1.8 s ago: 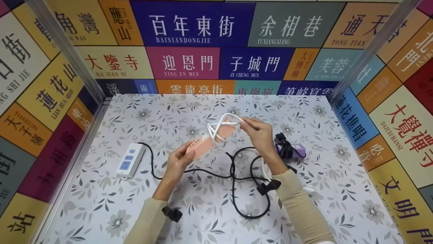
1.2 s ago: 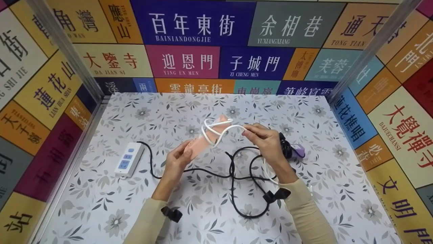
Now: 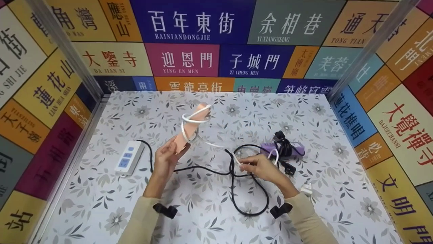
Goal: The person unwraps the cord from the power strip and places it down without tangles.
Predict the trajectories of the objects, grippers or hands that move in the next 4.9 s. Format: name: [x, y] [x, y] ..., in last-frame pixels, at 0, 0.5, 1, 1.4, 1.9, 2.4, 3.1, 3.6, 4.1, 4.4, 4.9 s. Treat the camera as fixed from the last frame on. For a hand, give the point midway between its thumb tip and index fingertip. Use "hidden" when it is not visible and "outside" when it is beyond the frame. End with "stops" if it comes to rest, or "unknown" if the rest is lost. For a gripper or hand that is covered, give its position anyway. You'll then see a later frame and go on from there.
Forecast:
pink power strip with white cord: [191, 128] [194, 131] [192, 129] [195, 129] [199, 133] [198, 132] [206, 135] [206, 136] [205, 138] [201, 135] [187, 128]
left hand: [183, 135] [184, 137] [185, 135] [186, 136] [187, 138] [186, 138] [194, 139] [195, 140] [193, 143] [190, 141] [182, 136]
right hand: [243, 161] [240, 166] [245, 154] [235, 149] [225, 145] [222, 145] [224, 138] [228, 123] [234, 110] [235, 112] [241, 137]

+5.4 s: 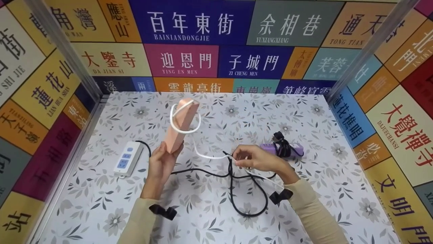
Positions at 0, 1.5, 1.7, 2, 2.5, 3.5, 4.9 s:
pink power strip with white cord: [181, 126] [179, 127] [180, 127] [180, 128] [184, 133] [179, 131] [165, 126]
left hand: [174, 135] [173, 136] [173, 136] [172, 137] [176, 140] [172, 140] [159, 137]
right hand: [239, 159] [227, 147] [222, 151] [225, 155] [230, 147] [257, 126] [238, 171]

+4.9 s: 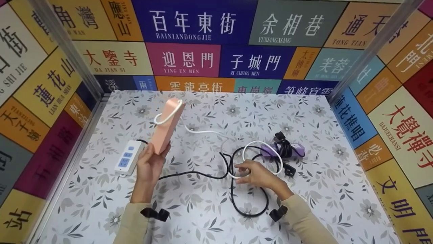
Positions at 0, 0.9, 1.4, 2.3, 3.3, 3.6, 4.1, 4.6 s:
pink power strip with white cord: [166, 125] [177, 129] [179, 130] [192, 137] [154, 143] [146, 144] [146, 152] [147, 156]
left hand: [160, 136] [169, 138] [172, 139] [180, 141] [147, 150] [140, 153] [141, 158] [143, 166]
right hand: [239, 170] [230, 133] [230, 125] [246, 115] [241, 150] [239, 151] [235, 169] [235, 176]

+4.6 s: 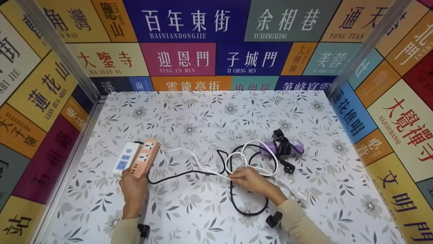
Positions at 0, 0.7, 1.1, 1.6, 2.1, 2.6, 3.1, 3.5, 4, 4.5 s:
left hand: [142, 168] [147, 172] [181, 165] [232, 155] [267, 157] [277, 142] [269, 142] [272, 142] [274, 148] [278, 144]
right hand: [234, 176] [234, 178] [238, 172] [257, 158] [285, 135] [291, 123] [288, 123] [287, 126] [281, 130] [281, 127]

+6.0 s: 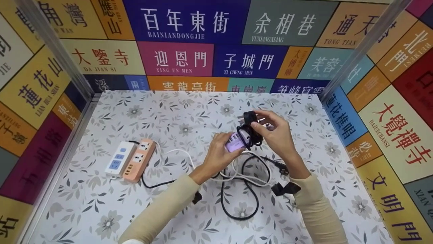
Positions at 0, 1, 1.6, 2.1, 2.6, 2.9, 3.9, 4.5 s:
purple power strip with black cord: [246, 135] [237, 125] [240, 127] [239, 131] [238, 133] [234, 131] [230, 137] [209, 126]
left hand: [244, 138] [231, 131] [231, 133] [232, 136] [231, 137] [227, 136] [220, 142] [201, 133]
right hand: [257, 115] [269, 145] [252, 156] [250, 153] [247, 157] [256, 150] [273, 115] [274, 138]

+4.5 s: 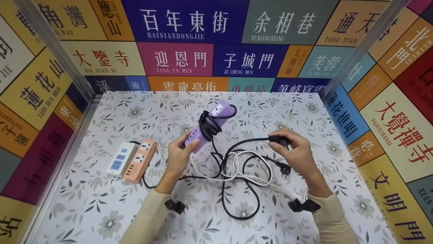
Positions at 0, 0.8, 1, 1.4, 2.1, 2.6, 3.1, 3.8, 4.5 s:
purple power strip with black cord: [209, 125] [173, 113] [168, 113] [165, 113] [173, 117] [173, 117] [174, 118] [171, 118] [180, 123]
left hand: [201, 132] [166, 124] [162, 124] [159, 124] [165, 126] [164, 127] [165, 127] [162, 127] [171, 132]
right hand: [274, 137] [294, 154] [303, 156] [313, 161] [306, 163] [279, 147] [244, 147] [239, 146] [247, 126]

